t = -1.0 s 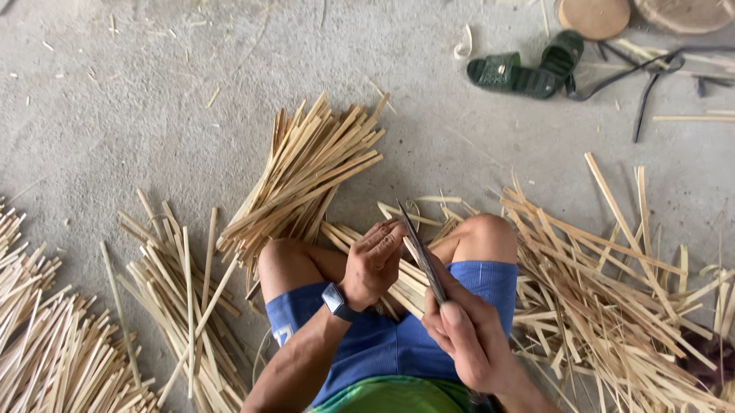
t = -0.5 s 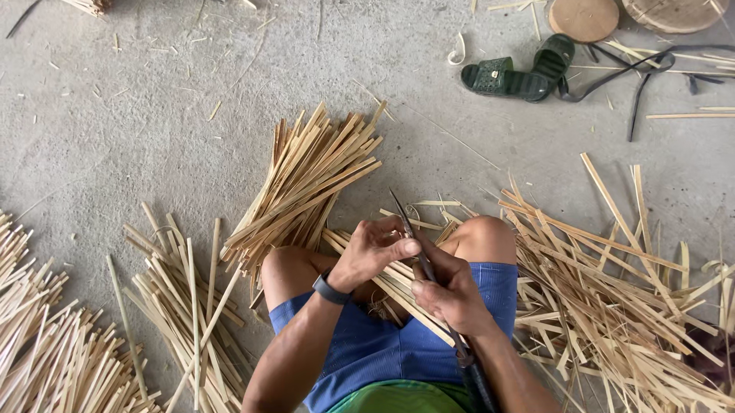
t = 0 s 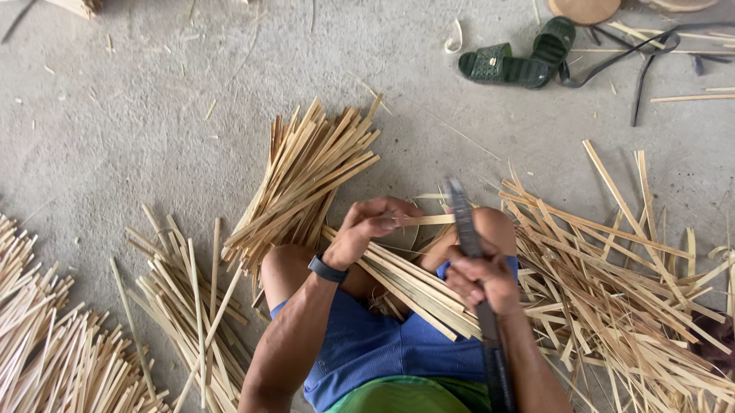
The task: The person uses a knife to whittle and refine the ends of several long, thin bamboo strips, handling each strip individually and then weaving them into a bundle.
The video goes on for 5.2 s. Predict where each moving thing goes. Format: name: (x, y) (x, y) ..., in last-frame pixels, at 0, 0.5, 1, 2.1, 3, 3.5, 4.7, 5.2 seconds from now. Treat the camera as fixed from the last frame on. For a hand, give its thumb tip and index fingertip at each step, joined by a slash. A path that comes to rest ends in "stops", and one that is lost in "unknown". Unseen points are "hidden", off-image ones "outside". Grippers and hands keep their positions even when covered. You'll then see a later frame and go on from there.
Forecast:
large dark knife: (481, 293) (505, 277) (427, 295) (635, 331) (442, 320) (489, 332) (439, 294) (435, 295)
long bamboo strip: (402, 223) (403, 227) (270, 268) (220, 216) (325, 264) (367, 307) (394, 231) (393, 232)
thin pale bamboo strip: hidden (439, 215) (360, 267) (564, 249) (571, 252) stops
left hand: (385, 224)/(402, 220) (417, 237)/(414, 223) (277, 280)/(293, 289) (299, 278)/(300, 271) (359, 293)/(351, 266) (403, 257)/(380, 222) (396, 234)/(406, 220) (394, 234)/(404, 219)
right hand: (466, 264)/(459, 241) (510, 246)/(464, 207) (412, 237)/(380, 255) (645, 291)/(609, 284) (432, 283)/(420, 294) (485, 323)/(465, 305) (431, 260)/(415, 281) (427, 265)/(416, 292)

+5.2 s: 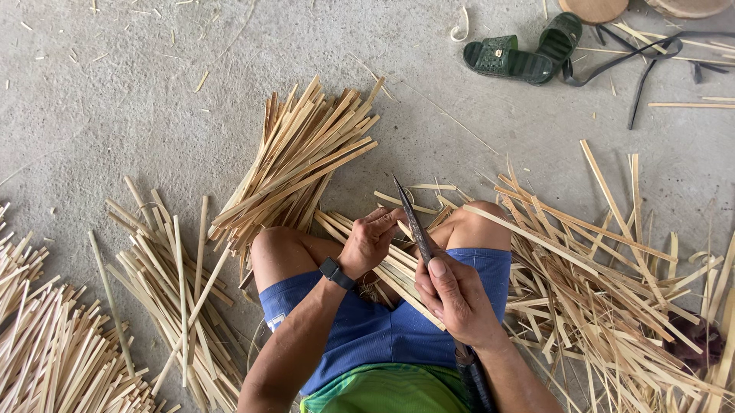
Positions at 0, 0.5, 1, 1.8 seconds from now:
large dark knife: (443, 293) (447, 291) (451, 295) (612, 288)
long bamboo strip: (397, 225) (399, 225) (392, 221) (348, 199)
left hand: (398, 227)/(409, 212) (395, 232)/(408, 219) (391, 233)/(402, 215) (339, 194)/(352, 203)
right hand: (437, 262)/(423, 288) (443, 269)/(428, 286) (437, 263)/(419, 258) (646, 234)/(622, 246)

